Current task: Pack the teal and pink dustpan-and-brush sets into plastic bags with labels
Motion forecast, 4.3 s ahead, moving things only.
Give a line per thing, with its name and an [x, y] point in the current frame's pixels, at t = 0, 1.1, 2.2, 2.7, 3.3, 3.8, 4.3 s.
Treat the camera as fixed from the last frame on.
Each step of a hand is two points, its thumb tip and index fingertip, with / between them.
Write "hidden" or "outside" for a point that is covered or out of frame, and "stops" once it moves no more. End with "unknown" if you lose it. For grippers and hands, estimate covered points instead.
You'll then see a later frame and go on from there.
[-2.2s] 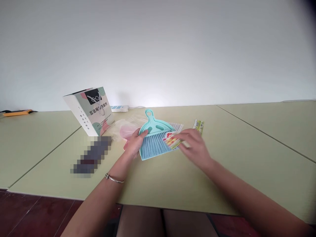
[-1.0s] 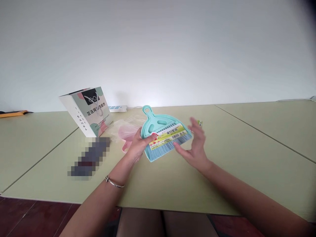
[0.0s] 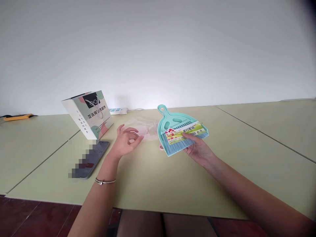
teal dustpan and brush set: [179, 128] [167, 146] [169, 136] [172, 135] [168, 140] [165, 136] [167, 128]
colorful paper label: [185, 133] [175, 144] [177, 138] [176, 137] [169, 141] [164, 134] [167, 125]
clear plastic bag: [142, 128] [144, 120] [163, 127] [169, 125] [166, 129] [164, 130] [167, 128]
left hand: [144, 137]/[140, 146] [148, 135]/[149, 136] [166, 150]/[170, 150] [166, 143]/[162, 133] [158, 145]/[158, 135] [154, 138]/[153, 133] [155, 136]/[151, 142]
right hand: [182, 134]/[183, 127] [173, 144]/[168, 140] [172, 140]/[171, 135] [174, 137]/[175, 134] [178, 139]/[175, 136] [178, 142]/[174, 136] [179, 136]/[179, 139]

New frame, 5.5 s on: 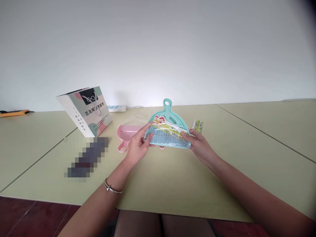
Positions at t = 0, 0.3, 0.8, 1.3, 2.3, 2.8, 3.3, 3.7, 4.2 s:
teal dustpan and brush set: [168, 127] [168, 132] [208, 121] [213, 124] [231, 137] stops
pink dustpan: [127, 134] [127, 134] [127, 134] [132, 134] [174, 154] [164, 144] [164, 160] stops
pink brush with white bristles: [165, 133] [165, 133] [165, 133] [165, 133] [165, 133] [168, 132] [171, 131] [172, 131] [215, 124]
colorful paper label: [169, 128] [169, 130] [210, 120] [215, 124] [231, 135] stops
clear plastic bag: [168, 131] [168, 134] [208, 122] [213, 125] [232, 138] stops
left hand: [155, 134]/[153, 122] [151, 132]/[152, 125] [143, 130]/[140, 124] [131, 140]/[124, 136] [148, 143]/[154, 132] [152, 134]/[154, 132] [157, 142]/[160, 144] [157, 142]/[162, 141] [157, 142]/[160, 145]
right hand: [180, 132]/[182, 133] [174, 138]/[175, 135] [215, 119]/[215, 124] unknown

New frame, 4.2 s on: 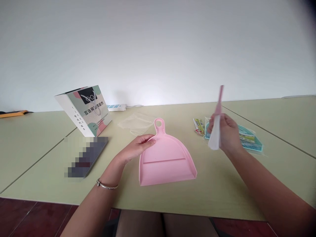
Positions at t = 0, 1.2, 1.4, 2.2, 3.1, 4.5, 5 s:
pink dustpan: [165, 159] [169, 167] [161, 169] [165, 163] [158, 157] [161, 138] [168, 145]
pink brush with white bristles: [217, 122] [167, 163] [160, 164] [163, 158] [157, 152] [160, 138] [167, 144]
colorful paper label: [199, 127] [199, 127] [199, 127] [199, 127] [176, 135] [165, 141] [173, 145]
left hand: [158, 140]/[161, 144] [161, 145]/[159, 150] [160, 139]/[157, 148] [159, 140]/[160, 144] [153, 136]/[154, 138] [154, 135]/[151, 134] [159, 134]/[160, 134]
right hand: [217, 113]/[213, 121] [167, 143]/[161, 142] [163, 146]/[157, 142] [170, 138]/[164, 138] [181, 142]/[186, 138] [171, 139]/[173, 144] [173, 134]/[171, 134]

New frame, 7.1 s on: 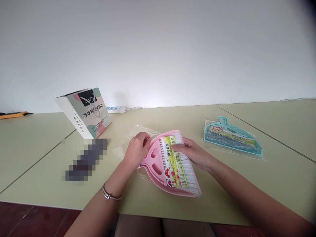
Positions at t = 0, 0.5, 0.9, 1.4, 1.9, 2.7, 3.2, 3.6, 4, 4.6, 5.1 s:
pink dustpan: [169, 163] [160, 151] [161, 154] [162, 140] [173, 132] [162, 134] [166, 134] [166, 134] [164, 136] [166, 136] [161, 136]
pink brush with white bristles: [166, 162] [160, 151] [160, 153] [162, 140] [173, 131] [162, 135] [166, 135] [166, 136] [164, 137] [166, 137] [161, 138]
colorful paper label: [174, 161] [164, 154] [169, 156] [171, 147] [174, 138] [156, 130] [161, 130] [161, 132] [160, 135] [160, 134] [158, 133]
clear plastic bag: [136, 149] [138, 144] [139, 133] [152, 130] [170, 124] [160, 129] [166, 133] [166, 134] [164, 136] [166, 136] [161, 137]
left hand: [149, 139]/[151, 142] [158, 141]/[162, 141] [151, 136]/[156, 134] [167, 149]/[174, 146] [168, 143]/[162, 138] [153, 134]/[150, 135] [157, 144]/[152, 134] [157, 150]/[149, 130] [153, 155]/[156, 135] [155, 146]/[161, 145] [151, 138]/[149, 144]
right hand: [170, 147]/[168, 145] [168, 142]/[166, 142] [169, 143]/[167, 142] [172, 138]/[170, 137] [183, 134]/[184, 130] unknown

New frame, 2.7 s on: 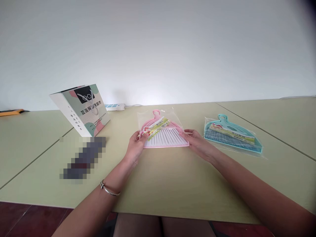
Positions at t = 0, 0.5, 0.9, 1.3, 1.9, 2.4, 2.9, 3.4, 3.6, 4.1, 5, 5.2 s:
pink dustpan: [162, 132] [166, 132] [165, 132] [163, 134] [165, 134] [161, 134] [163, 129] [166, 127] [166, 128] [167, 129] [159, 137] [157, 136]
pink brush with white bristles: [162, 133] [166, 133] [165, 133] [163, 135] [165, 135] [161, 136] [163, 130] [166, 127] [166, 128] [167, 129] [159, 137] [157, 136]
colorful paper label: [156, 128] [161, 128] [160, 129] [160, 133] [160, 131] [157, 131] [157, 126] [159, 131] [159, 132] [160, 131] [157, 138] [159, 138]
clear plastic bag: [160, 126] [166, 130] [165, 131] [163, 134] [165, 134] [161, 134] [164, 129] [168, 127] [168, 127] [169, 129] [167, 139] [162, 137]
left hand: [153, 132]/[149, 133] [156, 142]/[151, 132] [157, 149]/[148, 128] [153, 153]/[156, 132] [154, 144]/[161, 143] [150, 136]/[148, 142] [151, 137]/[145, 141] [164, 151]/[151, 132] [161, 151]/[152, 131] [158, 148]/[153, 130] [147, 130]/[133, 124] [145, 128]/[129, 120]

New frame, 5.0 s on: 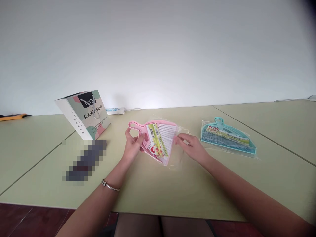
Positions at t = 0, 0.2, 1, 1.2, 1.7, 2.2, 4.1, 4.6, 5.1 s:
pink dustpan: [157, 140] [156, 138] [160, 142] [159, 140] [178, 131] [204, 106] [140, 133] [136, 160] [129, 158]
pink brush with white bristles: [157, 140] [156, 138] [159, 142] [159, 140] [177, 131] [204, 108] [198, 124] [181, 143] [158, 141]
colorful paper label: [157, 140] [158, 140] [164, 145] [165, 145] [180, 135] [176, 138] [176, 138] hidden hidden
clear plastic bag: [165, 142] [161, 139] [159, 142] [154, 138] [131, 120] [132, 130] stops
left hand: [146, 133]/[133, 127] [144, 130]/[130, 123] [145, 130]/[137, 124] [139, 126]/[134, 124] [116, 124]/[109, 124] [141, 129]/[137, 120] [122, 121]/[121, 112] [137, 135]/[136, 141] [128, 137]/[130, 140]
right hand: [173, 138]/[176, 146] [171, 138]/[172, 139] [172, 138]/[171, 134] [170, 140]/[169, 134] [184, 131]/[189, 129] [205, 119]/[217, 117] [186, 126]/[188, 125] [174, 127]/[168, 133] [155, 135]/[157, 135]

